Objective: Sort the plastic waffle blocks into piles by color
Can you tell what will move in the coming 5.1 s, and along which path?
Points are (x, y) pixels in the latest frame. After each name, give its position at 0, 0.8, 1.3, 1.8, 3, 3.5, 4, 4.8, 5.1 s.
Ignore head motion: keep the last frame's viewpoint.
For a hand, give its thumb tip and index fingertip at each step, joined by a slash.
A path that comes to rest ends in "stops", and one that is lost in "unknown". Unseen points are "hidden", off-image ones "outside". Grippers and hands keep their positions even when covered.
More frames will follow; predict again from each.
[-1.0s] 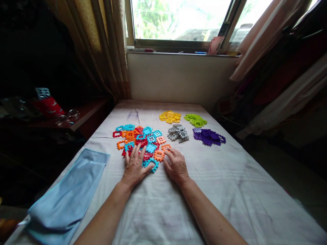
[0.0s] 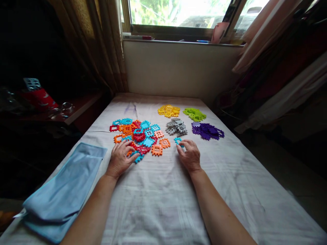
blue window waffle block: (137, 157) (140, 155) (148, 155) (155, 151) (183, 144) (185, 144) (185, 144) hidden hidden
solid blue waffle block: (148, 142) (148, 142) (148, 142) (148, 142) (148, 142) (147, 142) (166, 142) (182, 144) (182, 144)
left hand: (137, 153)/(134, 153) (140, 161)/(139, 151) (147, 162)/(146, 149) (151, 164)/(152, 149) (146, 156)/(147, 156) (116, 145)/(116, 146) (126, 147)/(126, 141) (126, 144)/(123, 138) (128, 142)/(125, 135)
right hand: (178, 145)/(177, 146) (170, 149)/(168, 150) (156, 156)/(155, 159) (162, 151)/(162, 156) (177, 146)/(175, 145) (148, 147)/(149, 140) (165, 147)/(168, 139) (184, 146)/(186, 140) (195, 142)/(194, 139)

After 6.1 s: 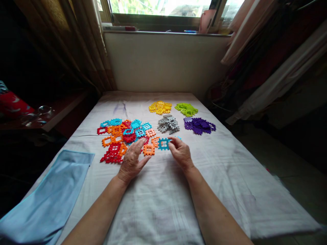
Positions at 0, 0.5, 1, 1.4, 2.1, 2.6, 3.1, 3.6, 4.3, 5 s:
blue window waffle block: (164, 144) (182, 152) (181, 154) (181, 154) (181, 154) (181, 154) hidden hidden hidden hidden
solid blue waffle block: hidden (134, 142) (134, 142) (130, 145) (127, 149) (137, 146) (158, 152) (177, 153) stops
left hand: (148, 155)/(145, 140) (125, 146)/(124, 138) (132, 147)/(131, 143) (130, 148)/(127, 147) (127, 154)/(124, 154) (135, 152)/(133, 150) (153, 159)/(152, 151) (145, 154)/(145, 146) (132, 145)/(132, 138) (132, 134)/(133, 132)
right hand: (170, 144)/(167, 140) (185, 147)/(180, 146) (188, 141)/(186, 141) (187, 142)/(185, 141) (187, 142)/(184, 141) (182, 140)/(180, 139) (164, 150)/(161, 146) (181, 148)/(178, 148) (187, 140)/(186, 140) (188, 139)/(185, 139)

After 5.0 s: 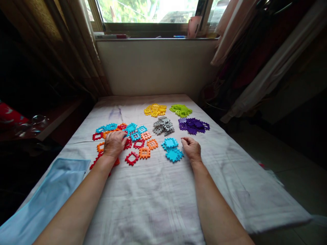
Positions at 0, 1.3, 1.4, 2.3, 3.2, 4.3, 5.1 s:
blue cutout waffle block: (125, 135) (172, 144) (172, 144) (172, 144) hidden hidden hidden
blue window waffle block: (135, 136) (138, 135) (136, 136) (163, 149) (159, 151) stops
blue lattice waffle block: (142, 129) (142, 129) (142, 129) (142, 129) (142, 130) (171, 141) hidden
left hand: (127, 138)/(128, 136) (140, 138)/(138, 131) (138, 138)/(135, 132) (164, 154)/(162, 144) (130, 152)/(132, 149) stops
right hand: (182, 139)/(180, 140) (183, 138)/(181, 138) (183, 138)/(181, 138) (183, 138)/(180, 138) (143, 132)/(143, 128) (168, 136)/(168, 134) (154, 132)/(152, 131)

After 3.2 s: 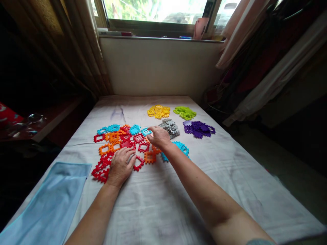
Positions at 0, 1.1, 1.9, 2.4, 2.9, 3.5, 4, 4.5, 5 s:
blue lattice waffle block: (146, 132) (176, 144) hidden hidden hidden hidden hidden hidden hidden
solid blue waffle block: (135, 129) (135, 129) (135, 129) (133, 130) (144, 128) (184, 144) (180, 148) hidden hidden
right hand: (149, 135)/(148, 131) (176, 140)/(175, 138) (159, 135)/(157, 134) (131, 134)/(135, 128) (141, 133)/(143, 125) (183, 148)/(182, 141) (172, 142)/(171, 135) (135, 132)/(137, 126) (139, 129)/(140, 124)

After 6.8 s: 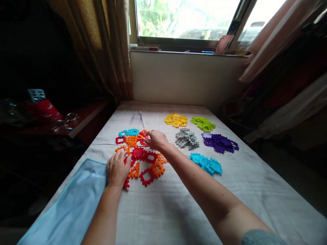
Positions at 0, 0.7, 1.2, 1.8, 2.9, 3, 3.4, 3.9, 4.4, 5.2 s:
blue open-frame waffle block: (123, 134) (122, 133) (144, 141) (140, 143) (196, 161) (196, 162) hidden hidden hidden hidden
blue cutout waffle block: hidden hidden (128, 134) (128, 134) (128, 134) (128, 134) (128, 134) (128, 134) (140, 133) (214, 164)
right hand: (145, 140)/(146, 137) (124, 136)/(125, 132) (144, 138)/(142, 136) (153, 142)/(148, 139) (195, 164)/(190, 161) (194, 166)/(190, 162) (172, 147)/(170, 148) (130, 137)/(129, 131) (138, 136)/(139, 129) (209, 164)/(208, 154)

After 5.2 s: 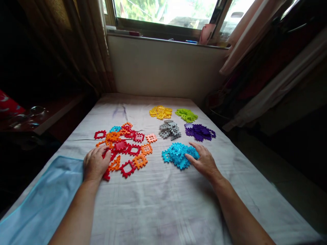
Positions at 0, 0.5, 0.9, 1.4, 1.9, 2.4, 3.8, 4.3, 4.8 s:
blue window waffle block: (115, 129) (115, 129) (114, 129) (124, 127) (179, 147) hidden hidden hidden hidden
pile of blue waffle blocks: (179, 155) (179, 155) (179, 155) (179, 155) (179, 155) (184, 154) (207, 153) stops
left hand: (108, 151)/(108, 148) (108, 152)/(110, 149) (108, 151)/(110, 149) (109, 151)/(111, 149) (108, 151)/(109, 149) (108, 150)/(110, 149) (106, 147)/(108, 144) (123, 150)/(122, 144) (132, 147)/(130, 141)
right hand: (188, 153)/(188, 143) (131, 134)/(128, 132) (116, 131)/(116, 129) (126, 126)/(125, 122) (180, 144)/(178, 141) (162, 161)/(162, 152) (171, 152)/(171, 143) (145, 152)/(145, 148) (153, 143)/(150, 138)

